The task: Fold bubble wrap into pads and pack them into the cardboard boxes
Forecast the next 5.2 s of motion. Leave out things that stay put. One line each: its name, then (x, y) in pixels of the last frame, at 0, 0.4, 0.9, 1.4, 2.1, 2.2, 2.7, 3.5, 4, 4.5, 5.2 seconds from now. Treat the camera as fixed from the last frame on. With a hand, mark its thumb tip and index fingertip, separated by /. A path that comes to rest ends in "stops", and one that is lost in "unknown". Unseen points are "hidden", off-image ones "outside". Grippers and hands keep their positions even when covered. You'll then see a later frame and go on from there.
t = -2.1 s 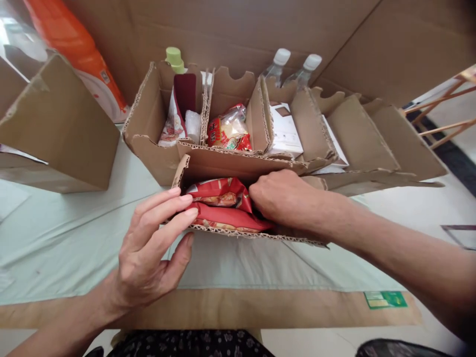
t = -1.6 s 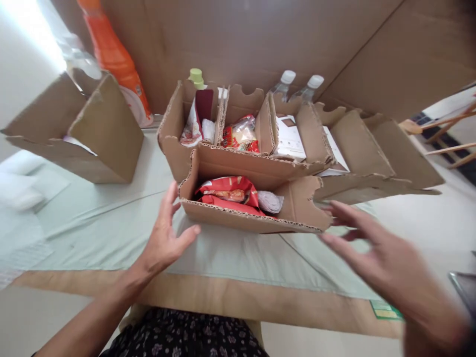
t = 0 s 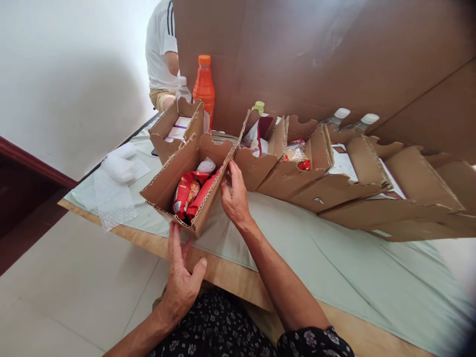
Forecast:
folded bubble wrap pad: (207, 166) (215, 151) (223, 129) stops
cardboard box with red snack bags: (192, 186) (206, 169) (221, 145) stops
bubble wrap sheet: (115, 202) (115, 202) (115, 202) (115, 198) (146, 217) (165, 222) (247, 239) (250, 245) (247, 246) (242, 243) (234, 243)
left hand: (201, 254)/(176, 224) (218, 227)/(199, 197) (231, 196)/(216, 171) (113, 204)/(110, 196) (132, 210)/(134, 203) (156, 222)/(158, 214) (208, 265)/(216, 254) (230, 243)/(235, 225) (236, 246)/(240, 228) (228, 254)/(232, 235) (160, 143)/(150, 126)
right hand: (222, 184)/(226, 159) (225, 199)/(225, 183) (224, 199)/(226, 187) (222, 198)/(221, 191) (202, 204)/(203, 197) (193, 214)/(192, 210) (280, 238)/(283, 225) (282, 258)/(278, 244) (280, 262)/(276, 246) (264, 261)/(260, 244) (258, 249)/(257, 236)

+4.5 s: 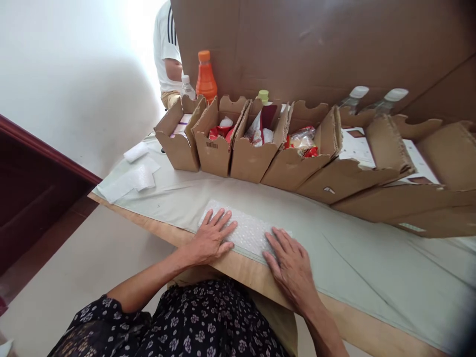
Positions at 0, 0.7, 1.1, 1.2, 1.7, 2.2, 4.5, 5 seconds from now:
bubble wrap sheet: (245, 233) (237, 232) (237, 232) (237, 232) (263, 271) (272, 255) (250, 168) (252, 169)
cardboard box with white and purple cartons: (181, 135) (181, 135) (178, 160) (182, 166) (243, 181) (249, 180) stops
left hand: (231, 243)/(236, 225) (164, 139)/(155, 125) (171, 167)/(168, 168) (185, 178)/(185, 179) (301, 185)/(300, 187) (244, 251)/(255, 245) (225, 164)/(218, 169) (201, 154)/(196, 142)
right hand: (268, 250)/(264, 234) (261, 239)/(261, 226) (260, 237)/(262, 223) (260, 238)/(261, 229) (293, 275)/(291, 276) (285, 258)/(279, 244) (288, 177)/(292, 186) (321, 188)/(322, 176)

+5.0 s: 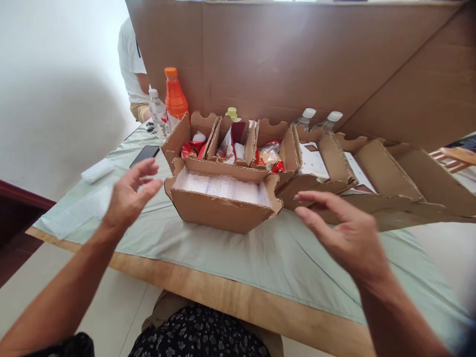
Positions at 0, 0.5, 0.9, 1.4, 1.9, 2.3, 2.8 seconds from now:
bubble wrap sheet: (223, 188) (227, 186) (132, 207) (118, 186) (148, 146) (152, 136) (160, 142)
cardboard box with white and purple cartons: (222, 198) (230, 199) (133, 219) (119, 192) (150, 154) (154, 146) (158, 152)
right hand: (286, 207)/(286, 193) (270, 234)/(270, 225) (186, 207)/(188, 184) (156, 185)/(159, 167) (175, 209)/(169, 198) (174, 209)/(166, 198) (187, 268)/(181, 262)

